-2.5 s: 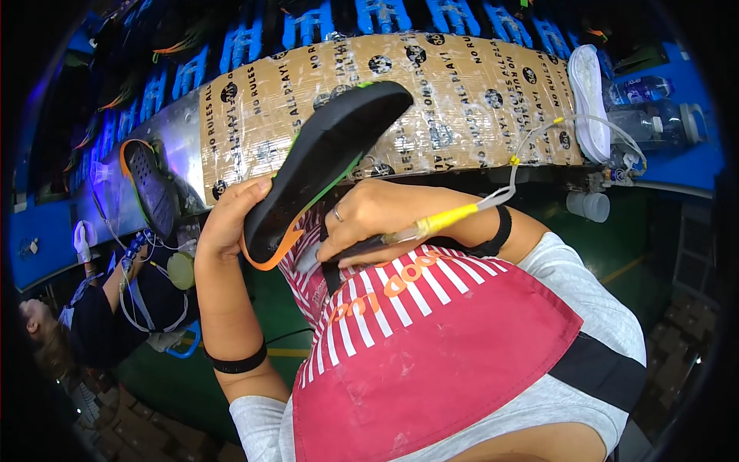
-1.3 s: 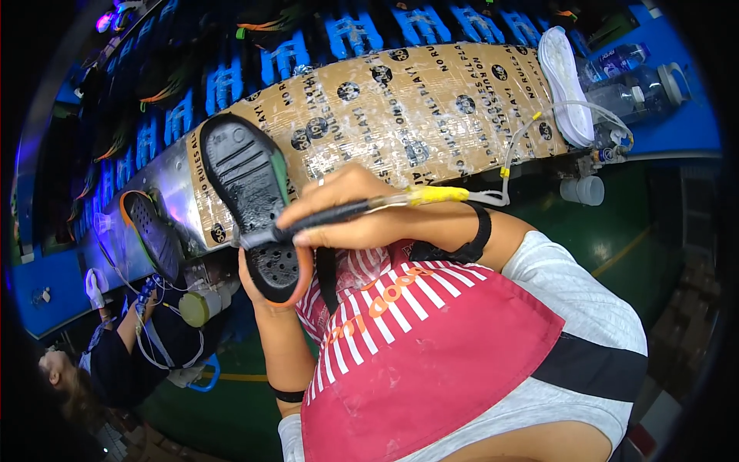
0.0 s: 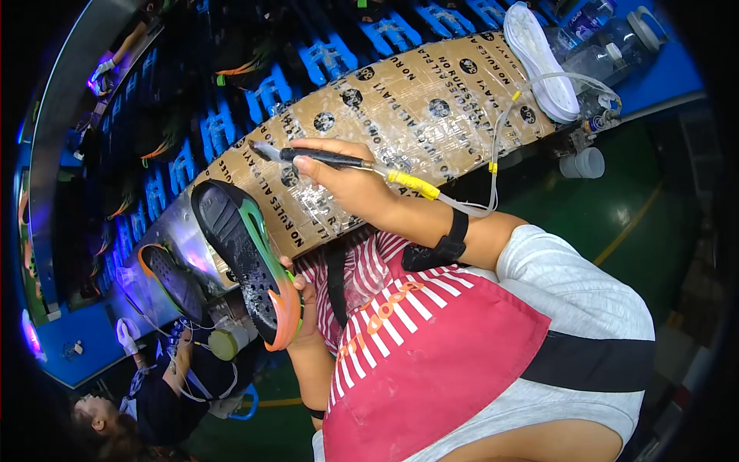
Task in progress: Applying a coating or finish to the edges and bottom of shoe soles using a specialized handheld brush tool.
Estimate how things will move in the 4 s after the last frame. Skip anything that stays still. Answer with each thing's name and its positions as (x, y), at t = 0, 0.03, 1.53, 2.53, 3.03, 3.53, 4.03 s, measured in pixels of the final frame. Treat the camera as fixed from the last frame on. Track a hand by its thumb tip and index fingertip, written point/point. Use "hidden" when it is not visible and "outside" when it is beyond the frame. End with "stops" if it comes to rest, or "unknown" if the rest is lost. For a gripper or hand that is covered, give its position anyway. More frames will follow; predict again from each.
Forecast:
black glue brush with tube: (329, 158) (329, 156) (326, 146) (309, 222) (314, 228) (335, 159) (327, 154)
black sole with orange-green trim: (248, 261) (250, 260) (227, 251) (235, 269) (234, 269) (198, 269) (258, 259)
left hand: (266, 293)/(270, 258) (267, 293)/(271, 258) (232, 284)/(253, 247) (255, 299)/(268, 278) (254, 294)/(261, 268) (190, 311)/(201, 258) (243, 295)/(269, 252)
right hand: (299, 164)/(293, 143) (300, 160)/(294, 140) (299, 140)/(299, 119) (281, 238)/(235, 234) (292, 249)/(246, 249) (309, 159)/(303, 122) (303, 172)/(294, 155)

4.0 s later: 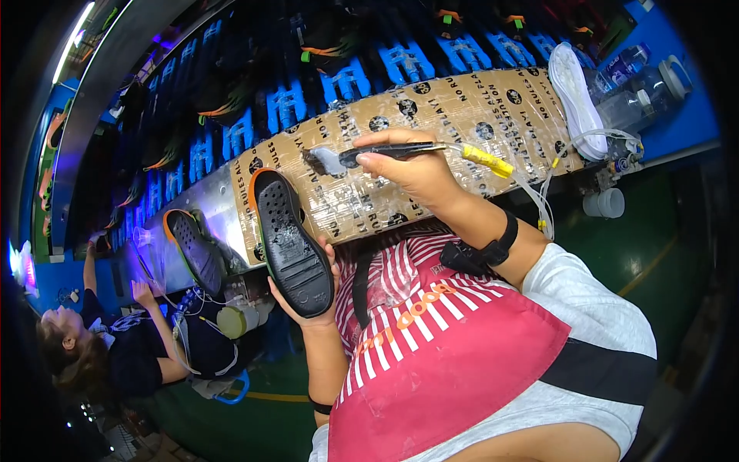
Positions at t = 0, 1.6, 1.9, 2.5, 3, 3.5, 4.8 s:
black glue brush with tube: (387, 151) (324, 251) (323, 284) (327, 286) (338, 295) (348, 301) (367, 295)
black sole with orange-green trim: (291, 243) (297, 232) (278, 228) (237, 237) (218, 268) (211, 260) (325, 252)
left hand: (268, 274)/(303, 238) (324, 249)/(311, 236) (330, 264)/(300, 248) (247, 293)/(267, 223) (244, 293)/(239, 242) (234, 285)/(255, 240) (282, 236)/(301, 231)
right hand: (363, 163)/(356, 147) (299, 269)/(285, 255) (304, 283)/(286, 276) (311, 297)/(293, 287) (329, 322)/(304, 315) (337, 316)/(318, 312) (369, 303)/(340, 308)

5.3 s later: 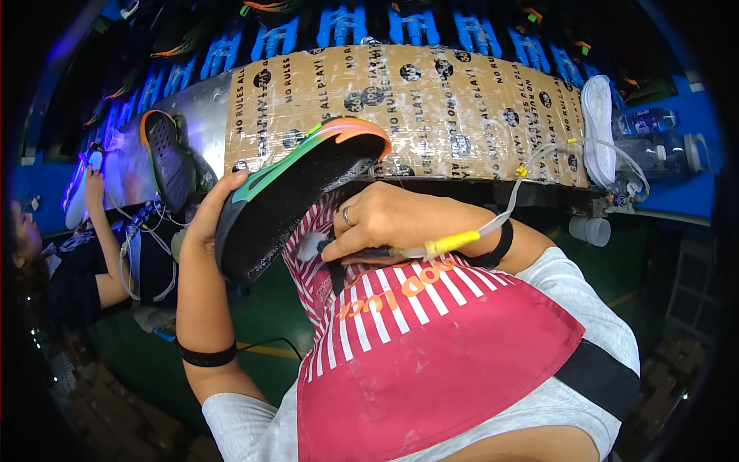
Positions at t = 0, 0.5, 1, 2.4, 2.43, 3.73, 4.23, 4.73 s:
black glue brush with tube: (367, 251) (369, 161) (382, 140) (411, 113) (402, 116) (395, 77) (457, 83) (458, 111)
black sole with orange-green trim: (294, 194) (322, 181) (311, 172) hidden hidden hidden hidden hidden
left hand: (241, 172)/(271, 178) (270, 183)/(315, 165) (265, 180)/(308, 160) unknown
right hand: (356, 256)/(332, 256) (344, 188)/(334, 176) (356, 151)/(350, 136) (386, 119)/(378, 97) (383, 119)/(376, 97) (372, 80)/(368, 67) (435, 81)/(430, 65) (437, 110)/(433, 90)

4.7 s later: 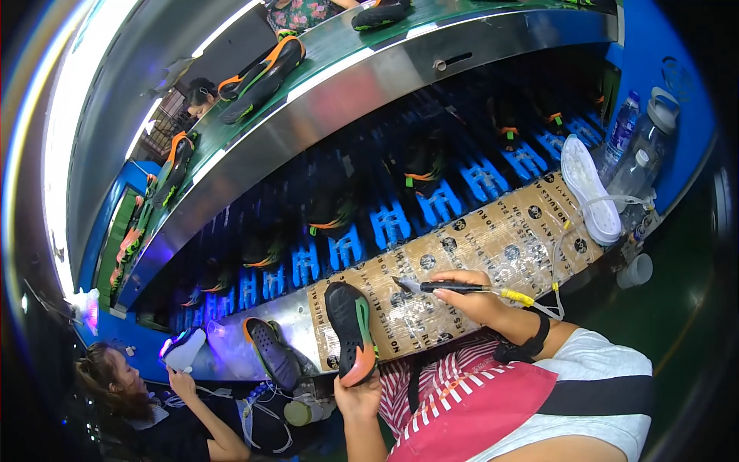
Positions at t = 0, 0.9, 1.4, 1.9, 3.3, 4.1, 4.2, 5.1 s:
black glue brush with tube: (453, 286) (411, 336) (390, 380) (397, 383) (400, 386) (408, 392) (413, 393) (416, 387)
black sole with orange-green trim: (351, 333) (359, 342) (366, 346) (352, 349) (301, 359) (364, 336) (371, 338) (381, 344)
left hand: (339, 369)/(353, 353) (356, 358)/(382, 337) (365, 369)/(388, 345) (355, 369)/(384, 349) (312, 392)/(341, 354) (336, 367)/(356, 351) (340, 365)/(360, 353) (352, 357)/(371, 356)
right hand: (438, 294)/(433, 280) (401, 345)/(394, 331) (381, 381)/(371, 370) (385, 386)/(377, 381) (396, 405)/(383, 399) (401, 401)/(386, 399) (406, 404)/(391, 402) (411, 400)/(397, 399)

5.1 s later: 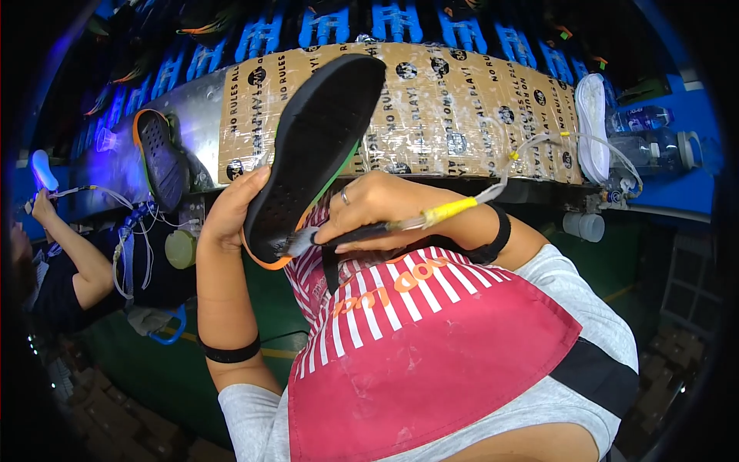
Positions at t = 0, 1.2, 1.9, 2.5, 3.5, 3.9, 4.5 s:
black glue brush with tube: (360, 233) (357, 124) (318, 153) (306, 218) (338, 237) (348, 242) (355, 248)
black sole with orange-green trim: (312, 156) (293, 169) (303, 174) (266, 144) (193, 166) (205, 148) (318, 162)
left hand: (266, 167)/(293, 171) (265, 195)/(306, 160) (272, 192)/(304, 160) (248, 190)/(283, 163) (185, 231)/(211, 147) (170, 219)/(205, 144) (249, 156)/(283, 140)
right hand: (349, 254)/(329, 246) (325, 131)/(321, 116) (306, 145)/(305, 125) (293, 218)/(279, 204) (319, 259)/(296, 246) (341, 272)/(316, 263) (346, 258)/(325, 255)

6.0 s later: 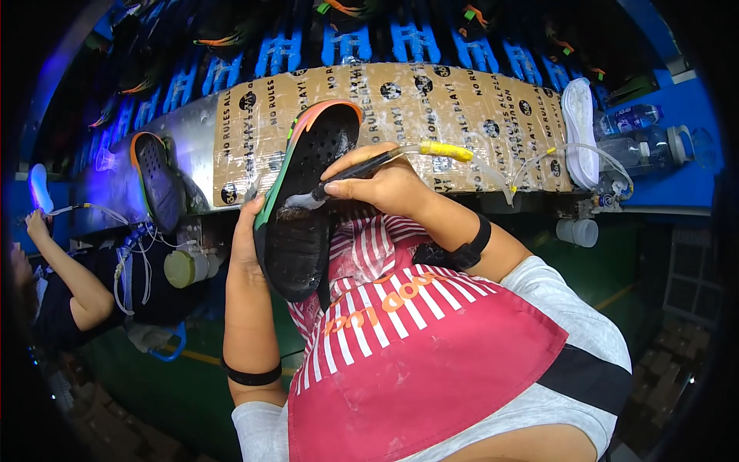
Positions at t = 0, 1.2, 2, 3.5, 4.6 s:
black glue brush with tube: (356, 171) (368, 153) (380, 122) (357, 103) (384, 105)
black sole with orange-green trim: (305, 202) (197, 165) hidden hidden hidden
left hand: (263, 196)/(299, 184) (194, 228)/(155, 224) unknown
right hand: (331, 194)/(328, 181) (352, 163)/(348, 145) (361, 129)/(358, 111) (336, 111)/(334, 98) (365, 110)/(362, 97)

